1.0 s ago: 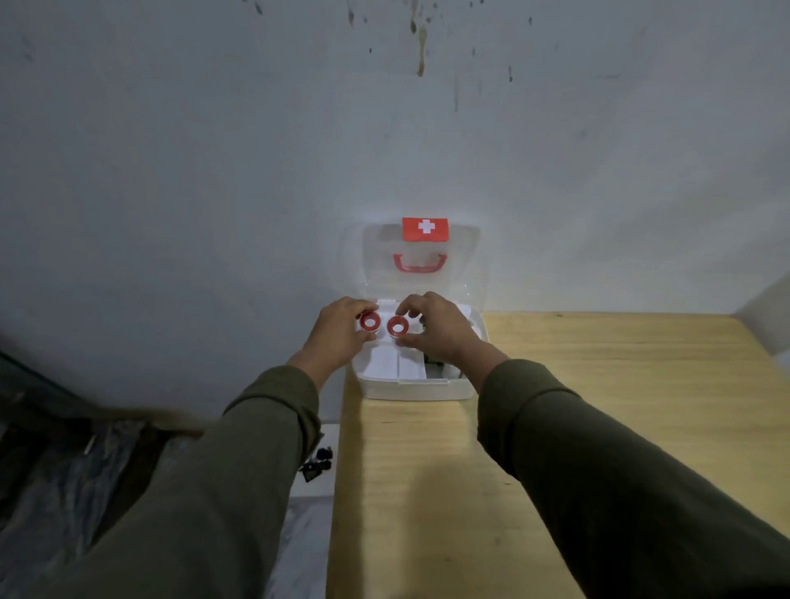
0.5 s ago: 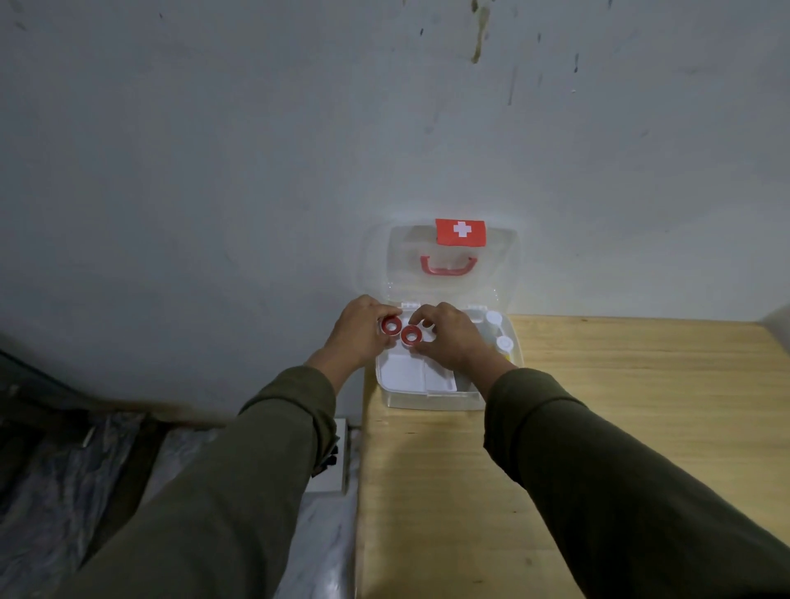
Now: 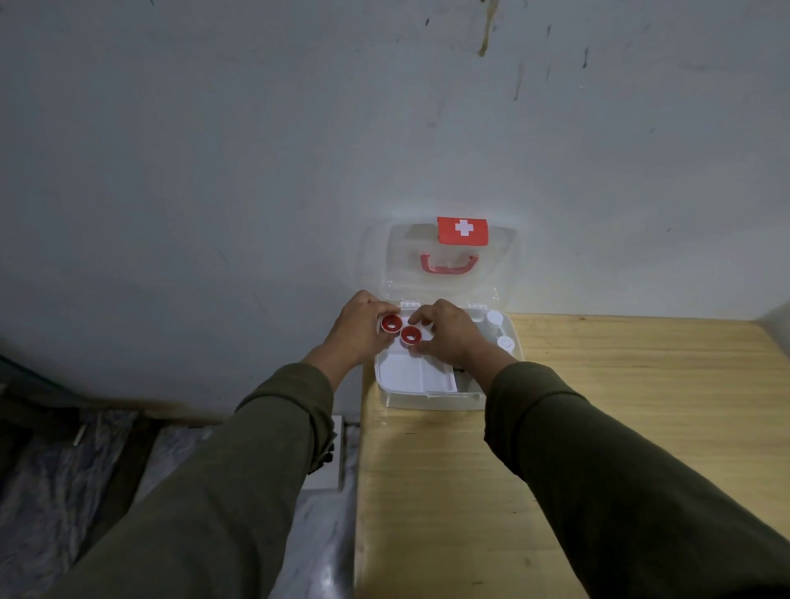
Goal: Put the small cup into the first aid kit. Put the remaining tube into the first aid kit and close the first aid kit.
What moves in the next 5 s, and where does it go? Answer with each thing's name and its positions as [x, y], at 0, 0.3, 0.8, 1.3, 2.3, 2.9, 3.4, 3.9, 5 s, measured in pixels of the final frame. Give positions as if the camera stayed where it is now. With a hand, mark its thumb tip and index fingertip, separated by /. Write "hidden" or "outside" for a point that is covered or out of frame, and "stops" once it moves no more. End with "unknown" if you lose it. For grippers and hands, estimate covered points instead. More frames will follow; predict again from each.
short white bandage roll: hidden hidden [634, 570] [634, 570] [592, 526] [429, 377] [399, 366] [393, 369] [399, 376]
long white tube-shaped roll: hidden hidden [671, 575] [671, 575] [641, 521] [491, 371] [437, 350] [435, 356] [434, 338]
left hand: [395, 335]/[395, 305] [395, 330]/[390, 304] [462, 336]/[465, 315] [623, 521]/[600, 480] [591, 527]/[586, 498] [439, 380]/[429, 357] [410, 370]/[398, 349] [405, 375]/[395, 344] [432, 255]/[417, 236]
right hand: [408, 347]/[412, 321] [409, 344]/[412, 314] [520, 364]/[517, 340] [662, 507]/[654, 467] [629, 510]/[614, 472] [484, 363]/[483, 329] [427, 339]/[433, 309] [434, 345]/[439, 313] [459, 280]/[487, 234]

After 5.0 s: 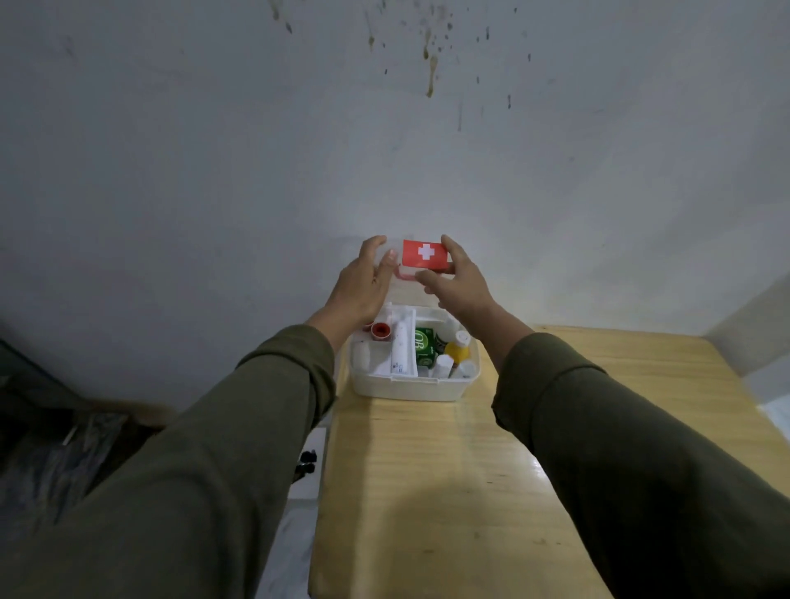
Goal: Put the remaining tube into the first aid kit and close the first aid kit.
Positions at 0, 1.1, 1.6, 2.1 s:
clear first aid kit lid with red handle: [416, 270] [413, 335] [412, 319] [415, 312]
left hand: [392, 250]/[384, 237] [406, 378]/[386, 328] [409, 360]/[388, 300] [412, 353]/[394, 289]
right hand: [415, 272]/[443, 238] [435, 378]/[447, 338] [409, 362]/[425, 307] [413, 356]/[426, 294]

